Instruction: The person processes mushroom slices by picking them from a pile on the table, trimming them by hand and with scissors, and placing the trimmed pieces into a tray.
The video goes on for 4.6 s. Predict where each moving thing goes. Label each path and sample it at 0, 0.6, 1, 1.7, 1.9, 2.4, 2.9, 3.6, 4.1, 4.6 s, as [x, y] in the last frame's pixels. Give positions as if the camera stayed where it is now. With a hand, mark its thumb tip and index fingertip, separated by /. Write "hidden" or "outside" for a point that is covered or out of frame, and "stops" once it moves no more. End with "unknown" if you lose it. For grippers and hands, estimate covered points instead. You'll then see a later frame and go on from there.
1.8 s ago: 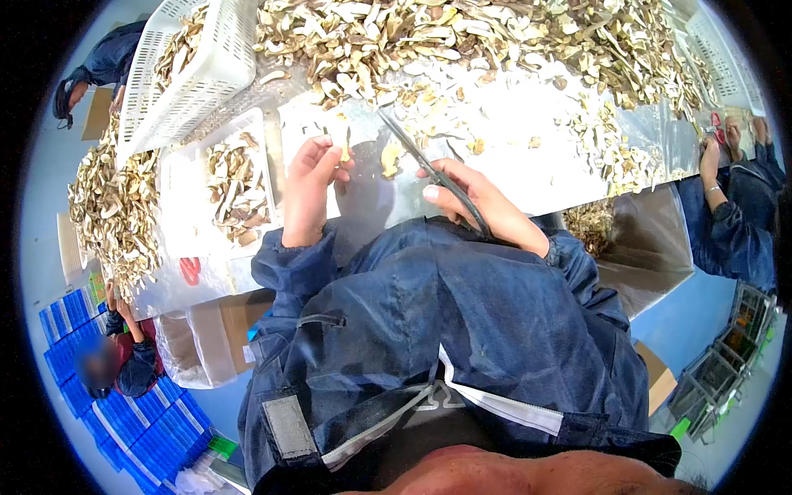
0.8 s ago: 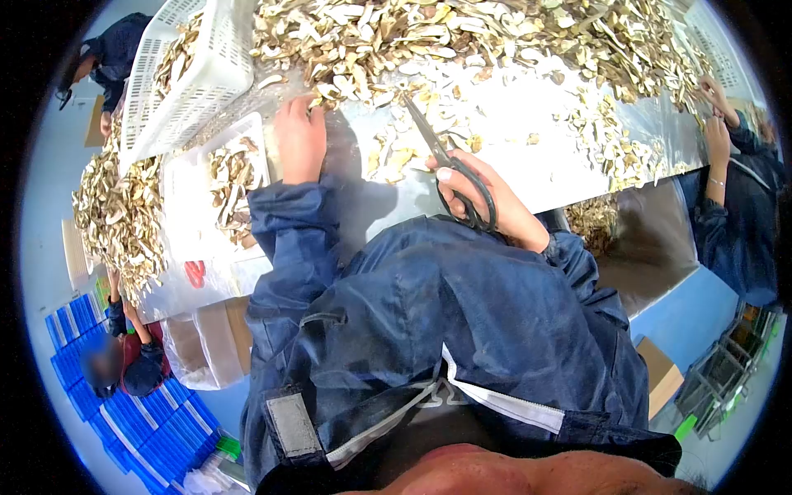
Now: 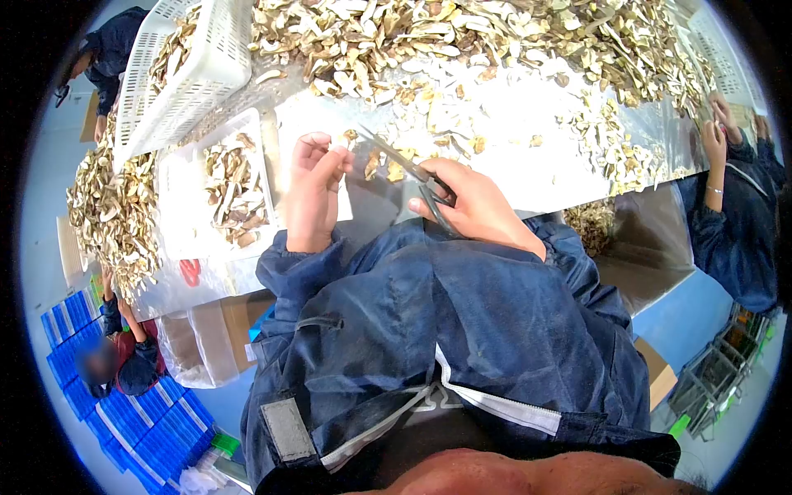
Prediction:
black scissors: [418, 176] [418, 189] [428, 178] [425, 167] [418, 171] [351, 201] [388, 166] [365, 172] [367, 173] [403, 163]
small mushroom piece: [343, 145] [361, 166] [332, 143] [334, 153] [336, 154] [305, 177] [311, 176] [311, 173] [316, 172] hidden
left hand: [342, 152]/[330, 138] [349, 168]/[347, 159] [345, 137]/[338, 135] [319, 156]/[339, 151] [334, 162]/[342, 159] [311, 185]/[306, 181] [316, 183]/[309, 179] [315, 182]/[309, 177] [320, 183]/[314, 175] [318, 208]/[313, 197]
right hand: [411, 205]/[422, 176] [421, 210]/[426, 186] [418, 189]/[424, 187] [422, 191]/[422, 184] [416, 193]/[415, 184] [354, 217]/[361, 207] [389, 172]/[398, 179] [364, 181]/[373, 185] [367, 180]/[371, 182] [402, 180]/[395, 166]

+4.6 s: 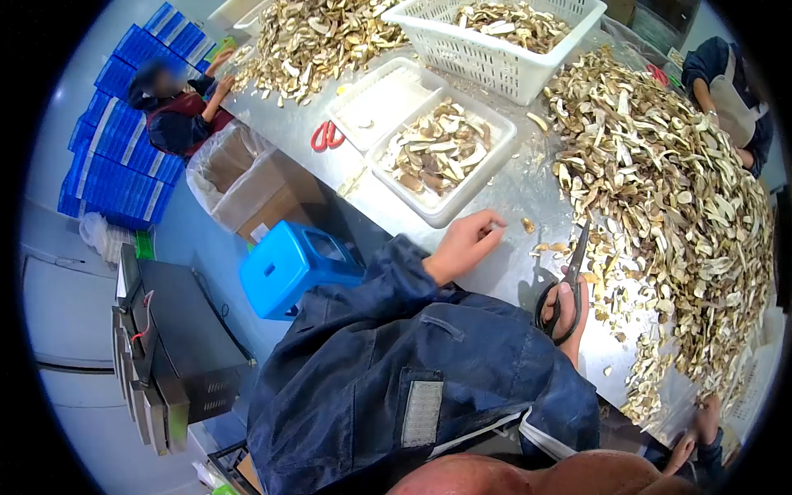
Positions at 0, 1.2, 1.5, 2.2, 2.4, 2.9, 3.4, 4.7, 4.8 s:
dark-tipped mushroom slice: hidden hidden hidden hidden [578, 184] [544, 205] [559, 228] hidden hidden
curved mushroom slice: [537, 120] [537, 120] [537, 120] [537, 120] [537, 120] [537, 120] [537, 120] [536, 132] [540, 138]
left hand: [498, 235]/[500, 226] [471, 247]/[474, 244] [472, 247]/[474, 243] [537, 199]/[546, 192] [569, 182]/[579, 177] [545, 204]/[542, 202] [549, 231]/[548, 232] [536, 134]/[536, 123] [542, 145]/[540, 133]
right hand: [565, 282]/[562, 270] [554, 292]/[557, 276] [551, 289]/[553, 275] [563, 264]/[555, 258] [570, 274]/[560, 261] [562, 285]/[556, 270] [546, 305]/[564, 283] [579, 287]/[569, 284] [579, 286]/[569, 283]

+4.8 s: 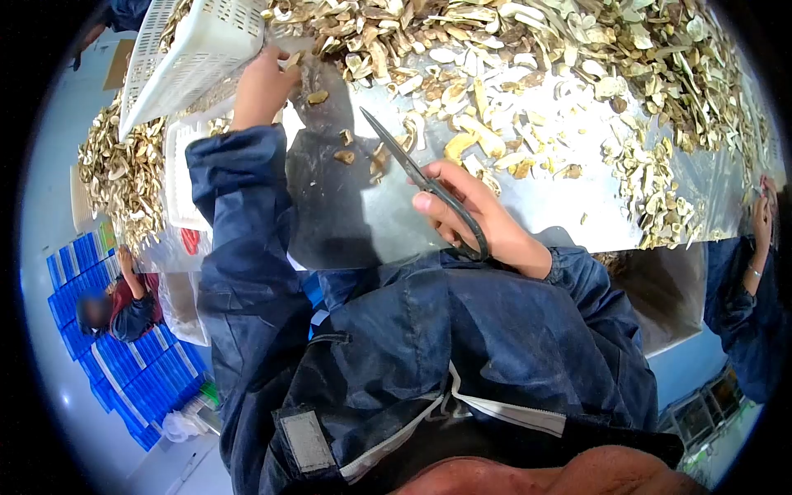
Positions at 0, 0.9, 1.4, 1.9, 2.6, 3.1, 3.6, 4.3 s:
black scissors: [420, 181] [431, 175] [440, 166] [430, 174] [410, 226] [420, 224] [439, 189] [433, 196]
curved mushroom slice: [291, 59] [207, 157] hidden hidden hidden hidden hidden hidden
brown-edged mushroom slice: hidden hidden [354, 80] [337, 141] [334, 174] [346, 174] hidden hidden
white mushroom slice: hidden hidden hidden hidden hidden hidden [324, 86] [311, 111]
left hand: [291, 67]/[285, 57] [217, 157]/[212, 146] [370, 87]/[356, 58] [341, 147]/[339, 131] [309, 172]/[316, 156] [332, 175]/[336, 169] [338, 100]/[321, 88] [328, 120]/[314, 102]
right hand: [416, 197]/[418, 191] [427, 190]/[422, 186] [436, 185]/[429, 176] [424, 195]/[418, 179] [400, 266]/[416, 225] [408, 243]/[421, 221] [434, 211]/[435, 197] [424, 219]/[430, 202]

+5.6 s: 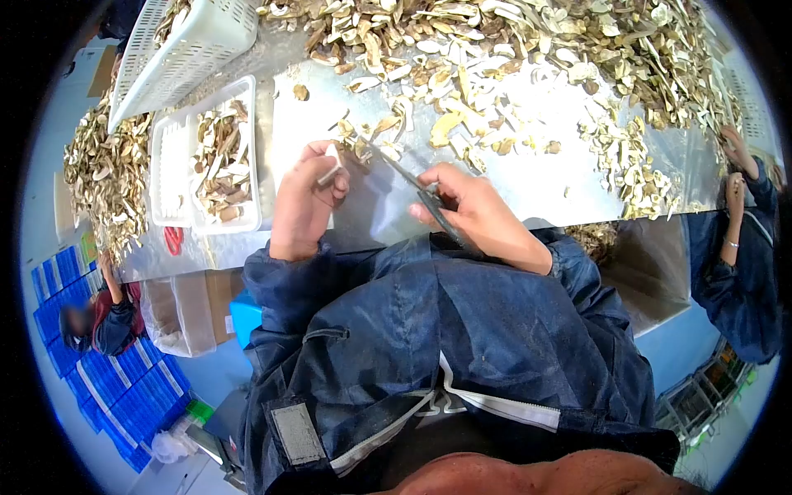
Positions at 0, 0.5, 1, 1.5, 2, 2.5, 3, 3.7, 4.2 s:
black scissors: [424, 194] [443, 160] [446, 155] [448, 156] [421, 173] [421, 188] [445, 153] [456, 149] [462, 149]
white mushroom slice: [332, 163] [317, 121] hidden hidden hidden hidden hidden hidden hidden
small brown mushroom slice: hidden hidden [342, 67] [348, 99] [351, 119] [364, 141] hidden hidden hidden
short white mushroom piece: hidden hidden hidden hidden hidden hidden hidden [321, 99] [342, 76]
left hand: [326, 156]/[334, 146] [334, 118]/[329, 111] [335, 62]/[339, 56] [341, 92]/[335, 96] [343, 127]/[340, 121] [368, 143]/[360, 142] [296, 125]/[300, 125] [312, 56]/[324, 68] [365, 77]/[353, 75]
right hand: [413, 208]/[423, 192] [431, 174]/[431, 165] [435, 171]/[437, 165] [438, 172]/[434, 162] [411, 212]/[427, 170] [411, 213]/[429, 185] [437, 169]/[435, 163] [450, 165]/[443, 158] [456, 167]/[447, 157]

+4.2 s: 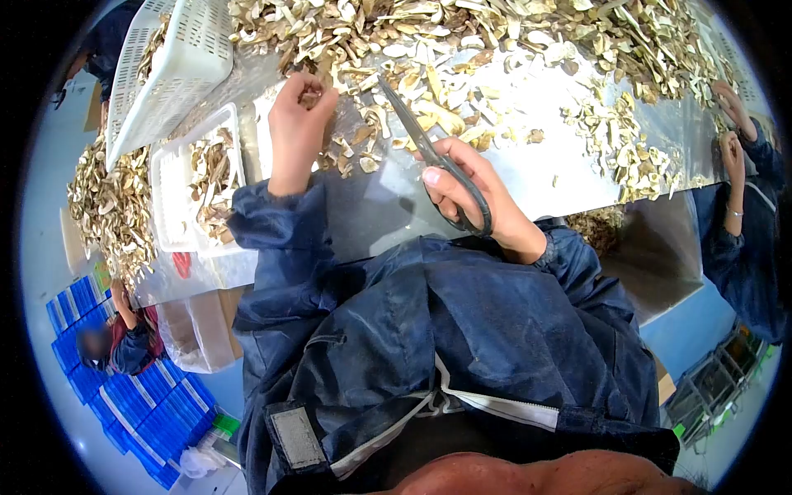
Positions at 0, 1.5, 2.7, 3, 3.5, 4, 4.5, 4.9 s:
black scissors: [431, 153] [434, 148] [435, 151] [434, 162] [404, 192] [403, 196] [425, 166] [429, 156]
thin mushroom slice: hidden hidden [343, 80] [305, 104] [298, 153] [313, 157] [302, 134] hidden
left hand: [332, 92]/[322, 92] [324, 86]/[311, 84] [357, 94]/[345, 87] [341, 106]/[330, 102] [328, 152]/[317, 154] [342, 162]/[330, 159] [309, 145]/[317, 124] [335, 86]/[317, 85]
right hand: [424, 173]/[419, 162] [430, 169]/[421, 156] [435, 166]/[421, 158] [417, 177]/[423, 166] [393, 223]/[409, 192] [392, 223]/[410, 193] [408, 182]/[418, 176] [418, 170]/[422, 163]

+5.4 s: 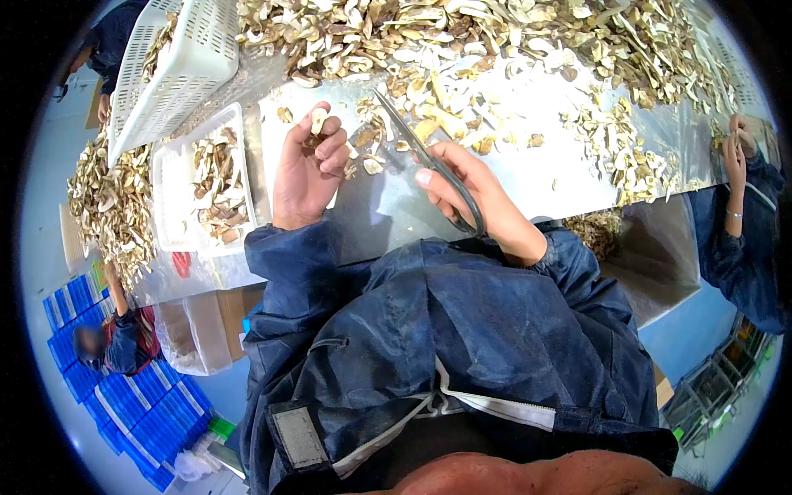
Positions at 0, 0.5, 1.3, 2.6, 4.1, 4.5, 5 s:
black scissors: [429, 161] [429, 162] [429, 161] [401, 196] [424, 164] [425, 164] [410, 167]
cream and brown mushroom slice: [318, 120] [298, 123] hidden hidden hidden hidden hidden
small pale mushroom slice: hidden hidden [288, 118] [310, 157] hidden hidden hidden
yellowish mushroom slice: hidden hidden [337, 94] [337, 94] [337, 94] [340, 109] [370, 179]
left hand: [305, 120]/[323, 106] [289, 91]/[295, 98] [303, 116]/[302, 124] [306, 156]/[303, 154] [324, 101]/[321, 85] [332, 118]/[338, 118] [365, 185]/[366, 168]
right hand: [418, 174]/[423, 168] [417, 177]/[422, 171] [420, 180]/[424, 170] [390, 223]/[400, 197] [414, 181]/[414, 171] [414, 179]/[417, 172] [386, 193]/[394, 147]

